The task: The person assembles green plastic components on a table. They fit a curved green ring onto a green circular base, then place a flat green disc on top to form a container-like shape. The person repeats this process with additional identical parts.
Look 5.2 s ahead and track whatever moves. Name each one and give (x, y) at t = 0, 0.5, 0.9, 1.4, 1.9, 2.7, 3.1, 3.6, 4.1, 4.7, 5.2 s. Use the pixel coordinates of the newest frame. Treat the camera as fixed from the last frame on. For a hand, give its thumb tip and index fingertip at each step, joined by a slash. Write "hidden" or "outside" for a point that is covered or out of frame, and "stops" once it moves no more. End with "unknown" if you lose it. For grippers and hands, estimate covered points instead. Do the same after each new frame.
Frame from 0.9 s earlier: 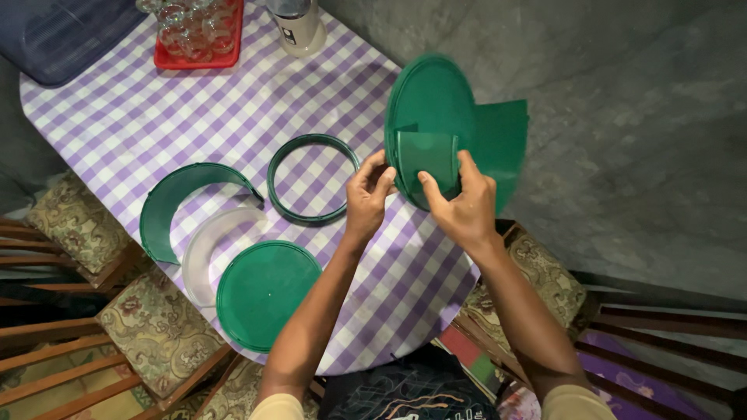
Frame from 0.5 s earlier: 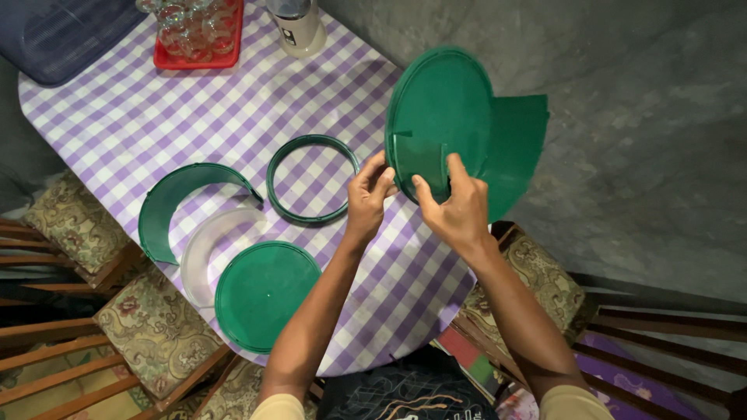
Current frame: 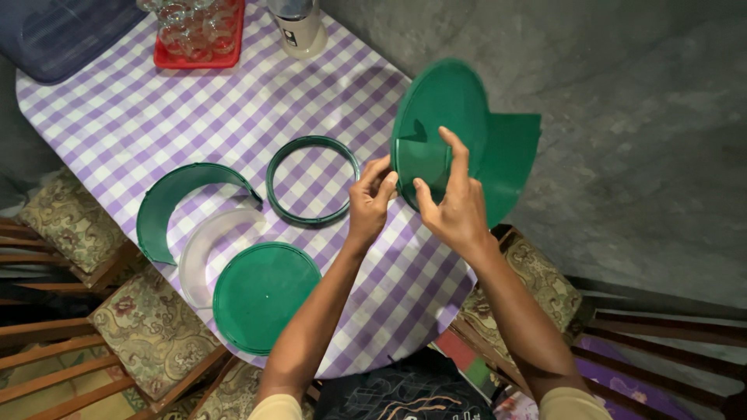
green circular plastic base: (439, 123) (429, 132) (424, 136) (424, 145) (396, 131) (348, 114) (342, 123) (347, 128) (341, 131) (338, 130) (341, 122)
curved green plastic wall panel: (504, 169) (483, 179) (472, 184) (440, 185) (466, 111) (437, 76) (440, 73) (435, 70) (434, 66) (424, 62) (421, 57)
left hand: (394, 175)/(398, 155) (401, 178)/(395, 149) (394, 178)/(391, 154) (398, 178)/(397, 155) (392, 159)/(391, 158) (394, 169)/(402, 170) (401, 176)/(403, 169) (398, 178)/(403, 169) (401, 177)/(408, 175) (393, 177)/(398, 177) (393, 175)/(398, 177)
right hand: (419, 180)/(446, 128) (419, 178)/(452, 129) (413, 185)/(452, 142) (418, 189)/(456, 153) (432, 201)/(420, 171) (420, 170)/(416, 178) (423, 157)/(418, 166) (420, 158)/(414, 153) (433, 155)/(428, 162) (421, 157)/(412, 160) (410, 160)/(407, 164)

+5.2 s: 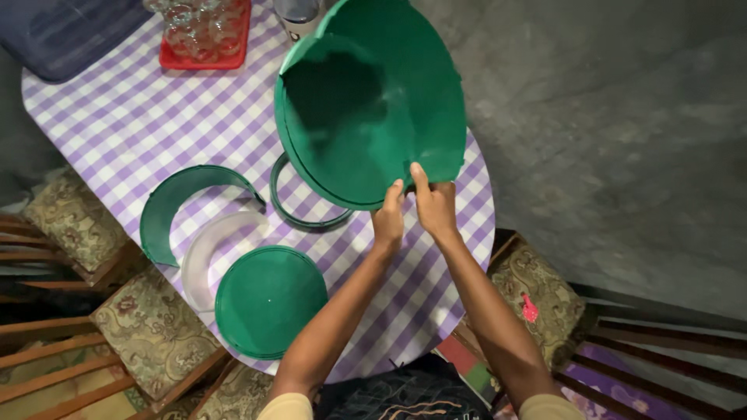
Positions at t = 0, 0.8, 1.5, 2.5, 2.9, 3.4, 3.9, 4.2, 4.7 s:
green circular plastic base: (348, 131) (369, 172) (390, 247) stops
curved green plastic wall panel: (428, 70) (416, 112) (421, 202) (397, 201) (393, 203) (405, 207) stops
left hand: (398, 184)/(402, 186) (391, 229)/(391, 213) (348, 234)/(344, 228) (345, 212)/(347, 212) (345, 215)/(347, 214) (349, 222)/(346, 216) (348, 216)/(350, 216) (354, 214)/(349, 203) (362, 214)/(359, 198)
right hand: (416, 170)/(412, 174) (408, 211)/(409, 213) (429, 256)/(434, 251) (427, 205)/(426, 210) (427, 206)/(426, 209) (435, 212)/(436, 222) (437, 211)/(436, 212) (432, 204)/(430, 202) (425, 205)/(426, 204)

